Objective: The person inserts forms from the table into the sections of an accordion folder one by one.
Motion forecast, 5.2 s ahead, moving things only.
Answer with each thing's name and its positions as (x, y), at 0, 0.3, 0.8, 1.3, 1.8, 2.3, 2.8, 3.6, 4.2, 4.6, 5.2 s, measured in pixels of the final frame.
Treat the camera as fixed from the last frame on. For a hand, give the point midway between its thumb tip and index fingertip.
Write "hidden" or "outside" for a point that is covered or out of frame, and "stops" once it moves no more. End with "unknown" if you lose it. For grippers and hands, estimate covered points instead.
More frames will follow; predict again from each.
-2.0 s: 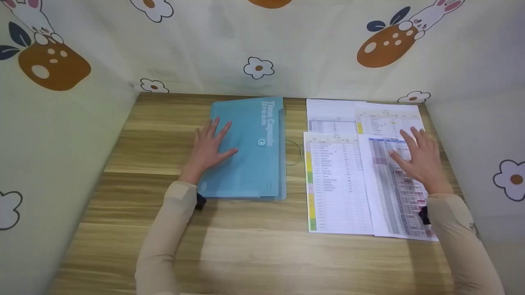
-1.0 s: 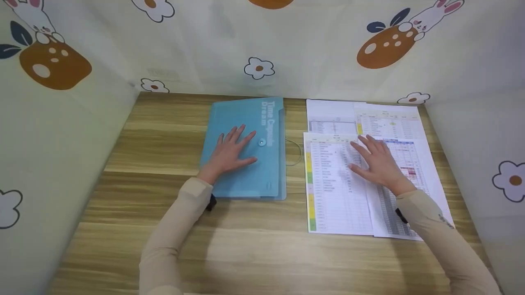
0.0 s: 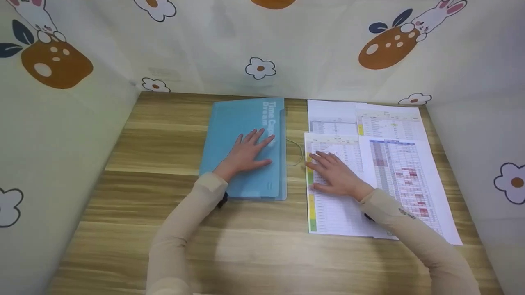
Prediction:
right hand: (306, 177) (294, 185) (287, 195) (287, 197) unknown

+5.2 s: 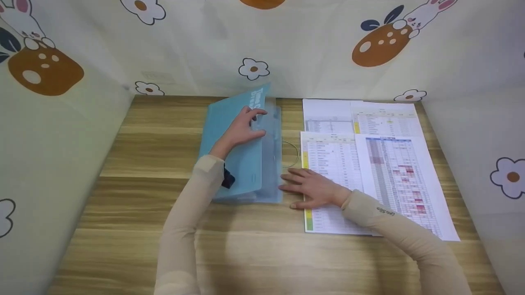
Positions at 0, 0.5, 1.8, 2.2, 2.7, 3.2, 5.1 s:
right hand: (283, 199) (283, 199) (313, 162) (362, 142) (412, 150) (430, 161) (431, 186)

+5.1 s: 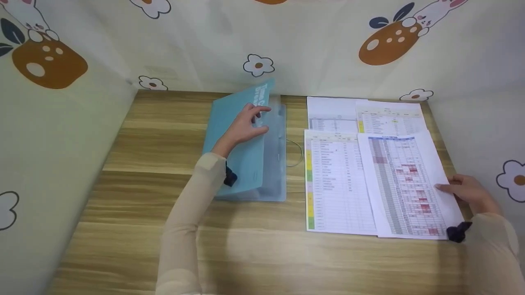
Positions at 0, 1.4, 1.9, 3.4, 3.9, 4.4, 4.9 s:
blue accordion folder: (240, 145) (241, 145) (256, 143) stops
form with blue header and red cells: (409, 184) (396, 149) (396, 150) (341, 144) (329, 138) (319, 133) (309, 135)
left hand: (266, 121) (265, 121) (282, 119) stops
right hand: (435, 187) (429, 157) (430, 158) (372, 145) (358, 139) (351, 136) (342, 140)

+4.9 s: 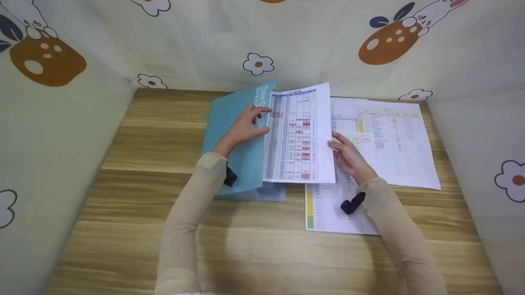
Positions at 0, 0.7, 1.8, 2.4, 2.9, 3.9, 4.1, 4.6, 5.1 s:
form with blue header and red cells: (292, 135) (291, 140) (280, 141) (280, 142) (277, 139) (273, 137) (272, 136) (270, 137) (268, 139)
right hand: (325, 140) (322, 146) (299, 146) (299, 161) (296, 162) (277, 161) (275, 161) (272, 161) (267, 162)

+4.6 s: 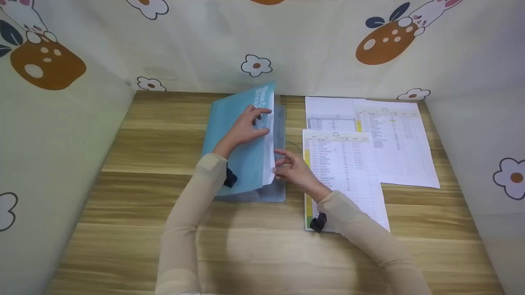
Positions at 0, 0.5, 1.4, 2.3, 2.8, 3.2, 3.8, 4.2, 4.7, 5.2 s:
right hand: (270, 162) (266, 163) (282, 153) (348, 133) (371, 140) (374, 150) (369, 163) (369, 164) (368, 169) (374, 159)

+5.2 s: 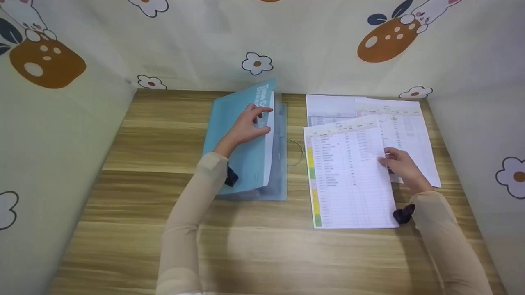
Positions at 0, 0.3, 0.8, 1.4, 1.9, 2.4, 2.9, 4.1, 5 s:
form with yellow and green margin: (349, 173) (351, 160) (353, 148) (344, 140) (332, 142) (324, 146) (317, 147) (299, 146) (296, 143)
right hand: (375, 158) (381, 150) (383, 145) (372, 142) (363, 144) (354, 145) (347, 142) (329, 135) (325, 132)

